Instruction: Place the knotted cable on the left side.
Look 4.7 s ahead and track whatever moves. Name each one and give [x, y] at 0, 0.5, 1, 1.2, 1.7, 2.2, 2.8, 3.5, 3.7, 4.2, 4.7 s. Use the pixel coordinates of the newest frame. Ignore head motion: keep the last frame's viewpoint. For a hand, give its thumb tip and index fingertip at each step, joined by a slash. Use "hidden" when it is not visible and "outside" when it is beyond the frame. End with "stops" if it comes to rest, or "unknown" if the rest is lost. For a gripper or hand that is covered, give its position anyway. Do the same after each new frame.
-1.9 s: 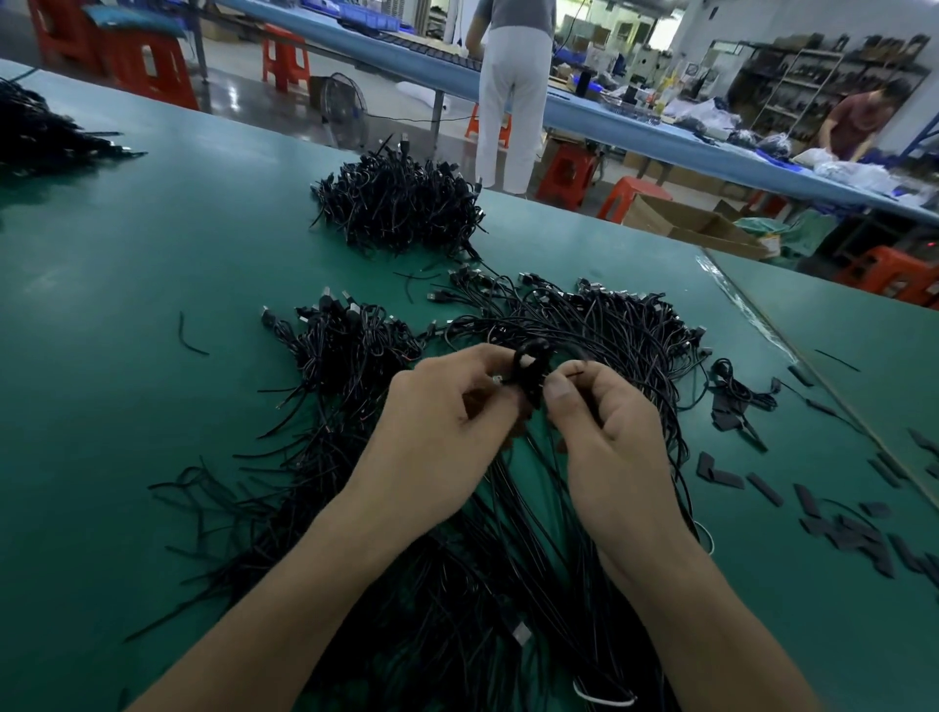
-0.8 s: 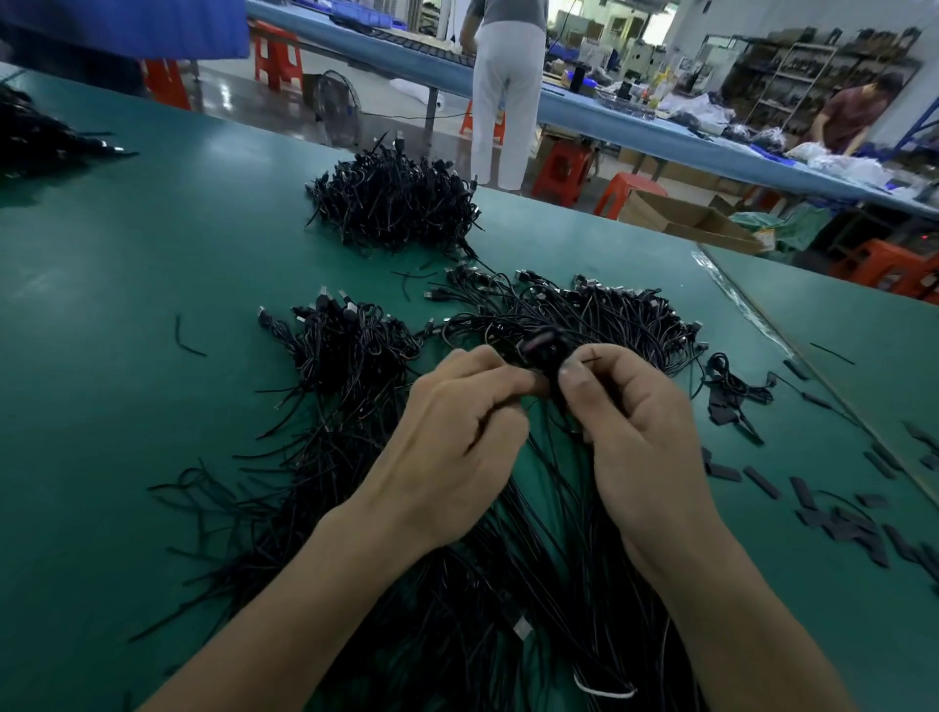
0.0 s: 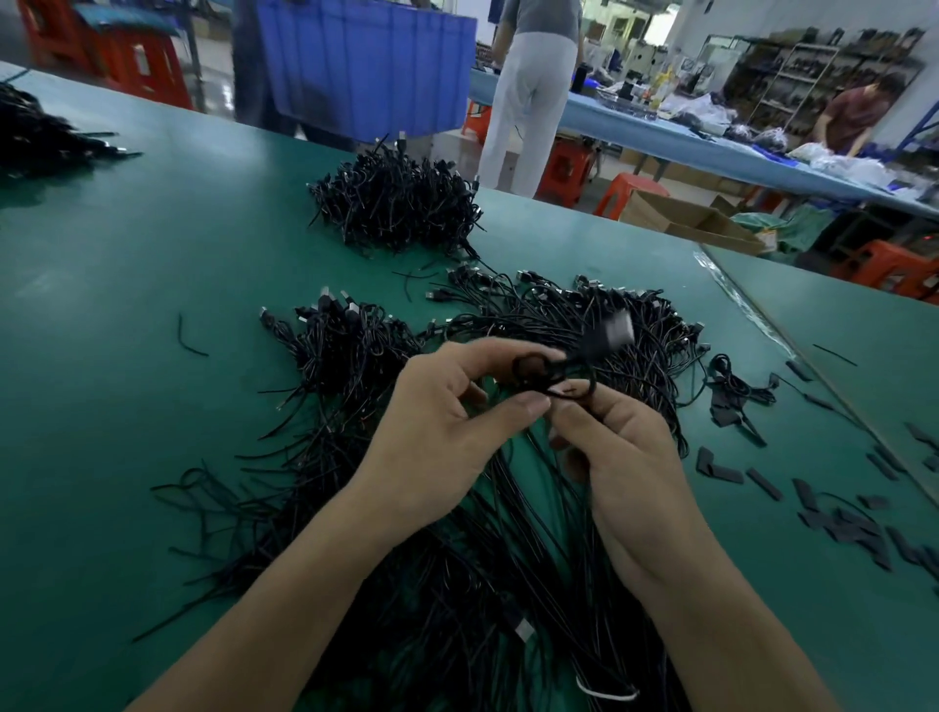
black USB cable: [552, 370] [554, 402] [516, 363] [508, 393] [370, 320] hidden hidden hidden hidden hidden hidden
black USB cable: hidden hidden hidden hidden hidden hidden [426, 454] [494, 390] [512, 374] [498, 416] [553, 437]
left hand: [544, 398]/[565, 351] [541, 387]/[567, 414] [524, 368]/[542, 394] [525, 423]/[535, 413] [387, 332]/[356, 302] [426, 354]/[424, 354] [464, 358]/[477, 361] [523, 406]/[518, 416] [456, 339]/[473, 367] [526, 426]/[479, 438] [571, 396]/[581, 498]
right hand: [543, 394]/[526, 408] [561, 381]/[546, 398] [519, 396]/[503, 400] [512, 414]/[492, 427] [562, 478]/[565, 476] [530, 469]/[525, 478] [444, 513]/[518, 566] [496, 396]/[489, 414] [576, 368]/[560, 389] [524, 413]/[518, 456] [554, 384]/[537, 418]

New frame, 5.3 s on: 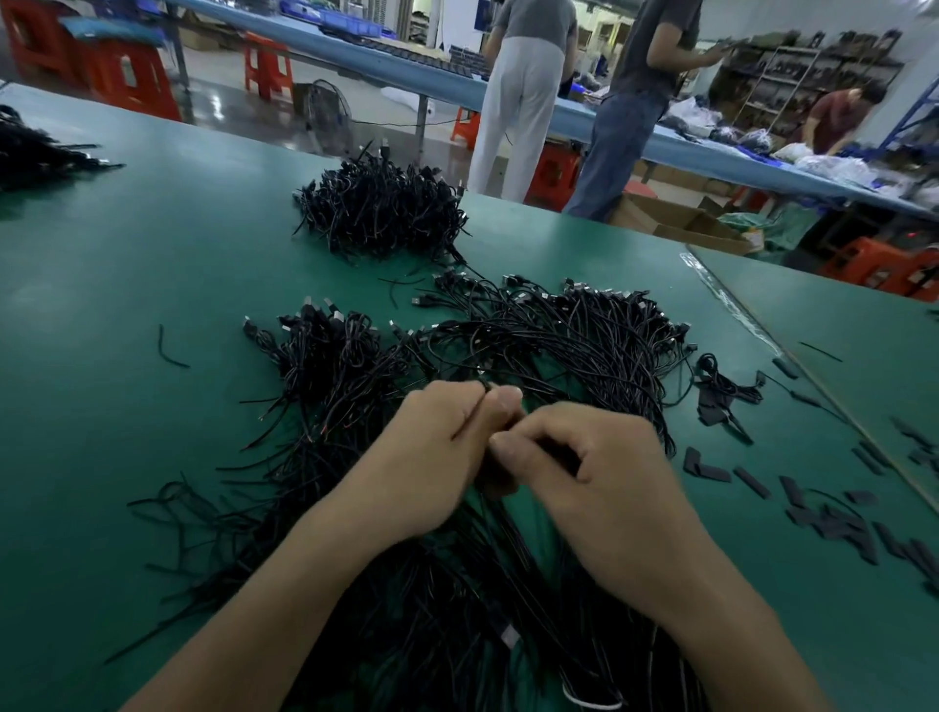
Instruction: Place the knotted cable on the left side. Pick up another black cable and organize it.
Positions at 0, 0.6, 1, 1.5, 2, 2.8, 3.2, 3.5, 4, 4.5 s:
black USB cable: [496, 473] [446, 412] [473, 473] [450, 412] [479, 478] [483, 503] [449, 371] [444, 372] [432, 371] [424, 357]
left hand: [515, 389]/[519, 465] [439, 319]/[518, 333] [532, 394]/[537, 506] [453, 337]/[493, 336] [539, 408]/[495, 517] [517, 401]/[543, 458] [439, 331]/[424, 414] [441, 329]/[396, 407] [416, 320]/[391, 407] [399, 321]/[391, 379]
right hand: [492, 438]/[498, 476] [481, 450]/[493, 506] [529, 407]/[530, 423] [459, 482]/[488, 525] [517, 457]/[541, 456] [490, 431]/[515, 435] [455, 510]/[485, 487] [383, 587]/[397, 557] [381, 565]/[381, 563] [370, 556]/[362, 557]

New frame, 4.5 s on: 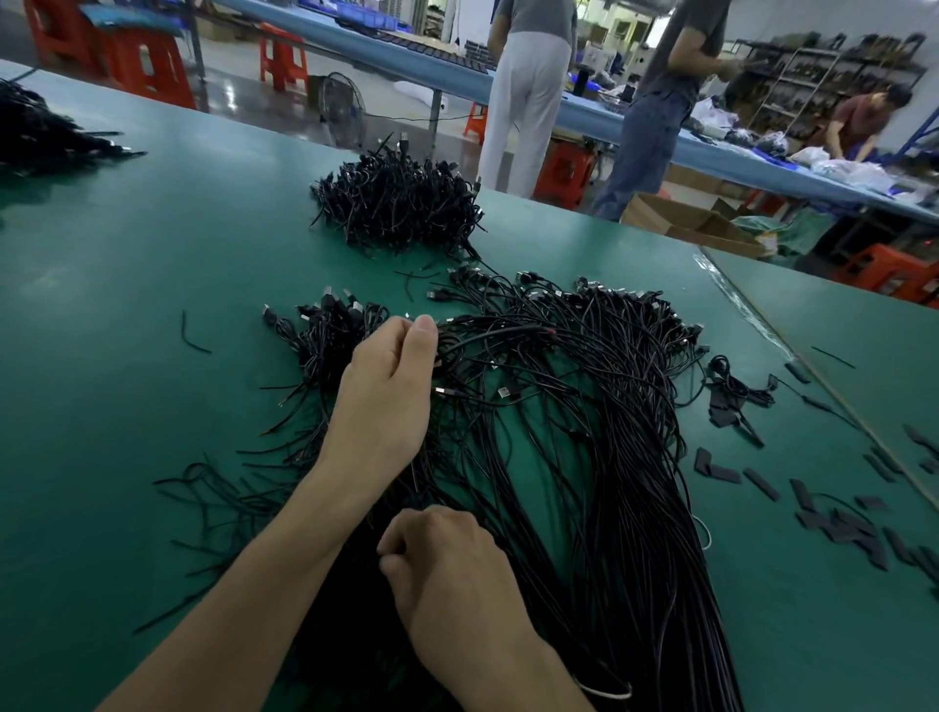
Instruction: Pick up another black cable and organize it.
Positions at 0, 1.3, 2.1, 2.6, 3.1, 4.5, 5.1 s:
black USB cable: [448, 348] [484, 375] [490, 375] [504, 433] [524, 456] [515, 382] [526, 394]
left hand: [423, 313]/[414, 369] [466, 326]/[469, 390] [480, 327]/[480, 401] [505, 393]/[502, 461] [563, 464]/[545, 506] [510, 383]/[511, 343] [493, 387]/[517, 314]
right hand: [388, 541]/[380, 542] [572, 386]/[558, 391] [480, 422]/[477, 424] [504, 399]/[501, 411] [520, 438]/[525, 437] [535, 390]/[519, 407] [538, 400]/[527, 422]

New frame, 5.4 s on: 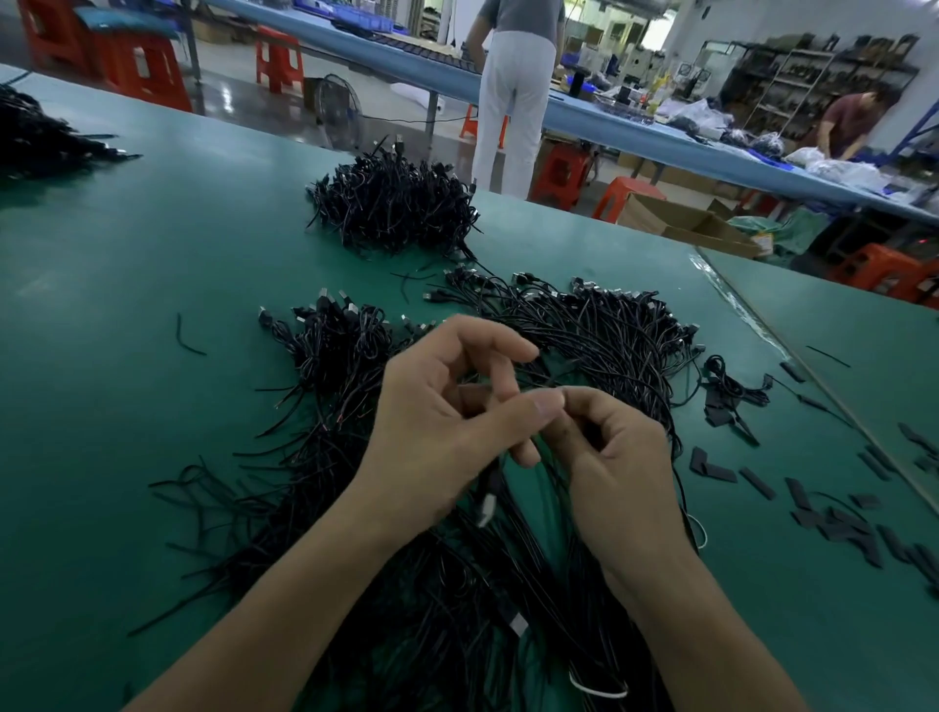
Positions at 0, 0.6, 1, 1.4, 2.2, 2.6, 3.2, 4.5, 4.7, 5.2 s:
black USB cable: [496, 462] [584, 352] [548, 366] [534, 387] [576, 436] [584, 357] [516, 409] hidden hidden hidden
black USB cable: hidden hidden hidden hidden hidden hidden hidden hidden [510, 412] [530, 391]
left hand: [554, 396]/[532, 358] [543, 405]/[561, 390] [523, 331]/[558, 415] [529, 394]/[549, 391] [547, 411]/[568, 403] [548, 430]/[562, 423] [529, 412]/[537, 407] [477, 433]/[484, 446] [475, 407]/[490, 374] [429, 347]/[446, 412]
right hand: [536, 400]/[524, 408] [577, 374]/[567, 376] [546, 380]/[548, 365] [570, 364]/[560, 368] [568, 401]/[563, 426] [599, 357]/[593, 366] [523, 422]/[513, 437] [428, 402]/[439, 476] [524, 396]/[557, 461] [626, 393]/[670, 445]

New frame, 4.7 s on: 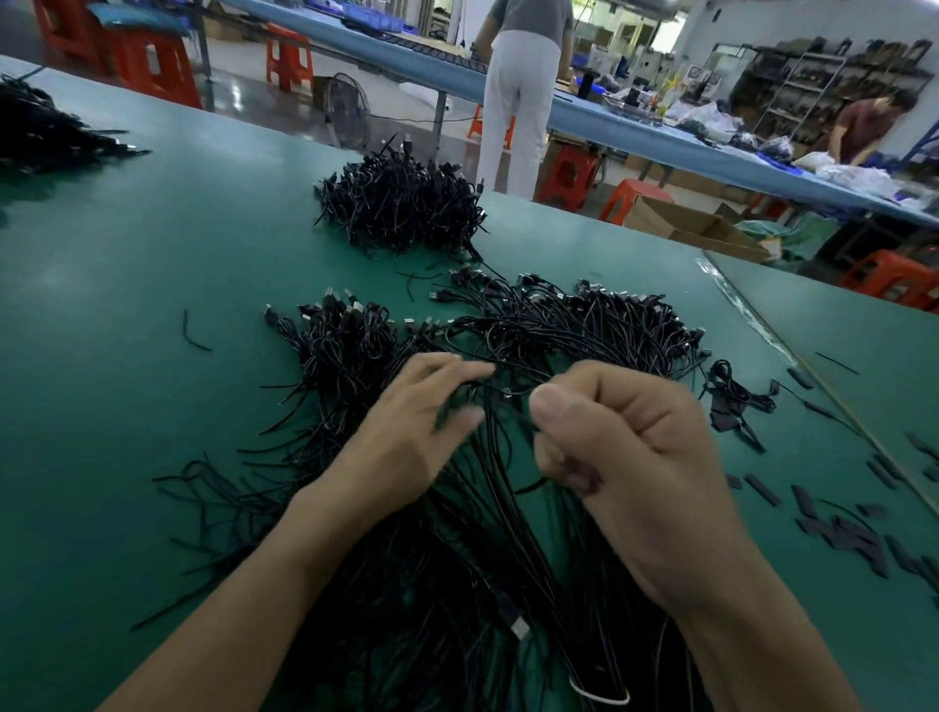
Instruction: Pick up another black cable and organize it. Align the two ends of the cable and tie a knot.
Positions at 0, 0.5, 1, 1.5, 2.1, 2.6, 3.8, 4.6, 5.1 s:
black USB cable: [516, 414] [535, 392] [512, 445] [530, 439] [530, 431] [557, 347] [550, 410] [527, 446] [500, 429]
left hand: [480, 407]/[495, 374] [434, 346]/[450, 412] [509, 431]/[480, 463] [466, 408]/[475, 400] [531, 427]/[516, 428] [466, 351]/[481, 385] [552, 384]/[528, 492] [556, 378]/[545, 484] [499, 340]/[557, 330]
right hand: [531, 398]/[563, 465] [632, 396]/[677, 450] [487, 436]/[502, 470] [569, 486]/[634, 536] [551, 391]/[515, 446] [678, 344]/[639, 414] [580, 360]/[559, 417] [570, 379]/[563, 403] [510, 454]/[527, 510]

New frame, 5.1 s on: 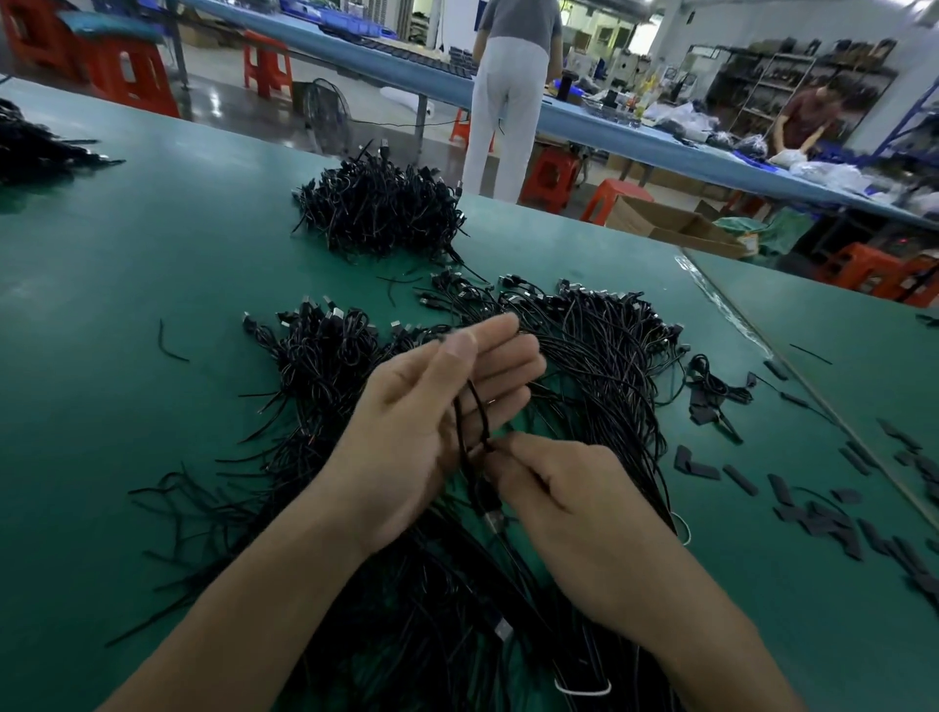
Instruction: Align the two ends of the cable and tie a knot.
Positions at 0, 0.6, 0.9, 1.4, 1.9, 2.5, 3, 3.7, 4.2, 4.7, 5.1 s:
black USB cable: [472, 429] [437, 437] [462, 428] [484, 461] [489, 488] [470, 411] [406, 355] [409, 360] [415, 370] [454, 392] [427, 377]
black twist tie: hidden hidden hidden hidden hidden hidden hidden hidden hidden [406, 345] [377, 318]
left hand: [468, 341]/[525, 330] [477, 336]/[495, 411] [462, 351]/[496, 363] [523, 383]/[487, 481] [492, 416]/[467, 476] [457, 349]/[450, 443] [388, 314]/[377, 416] [395, 315]/[372, 406] [405, 313]/[395, 409] [451, 339]/[471, 383] [408, 317]/[479, 339]
right hand: [484, 453]/[501, 507] [527, 392]/[509, 448] [475, 460]/[490, 509] [509, 431]/[527, 433] [488, 444]/[504, 460] [474, 418]/[495, 396] [316, 565]/[357, 562] [339, 535]/[357, 556] [456, 420]/[469, 413] [461, 372]/[475, 366] [435, 387]/[427, 382]

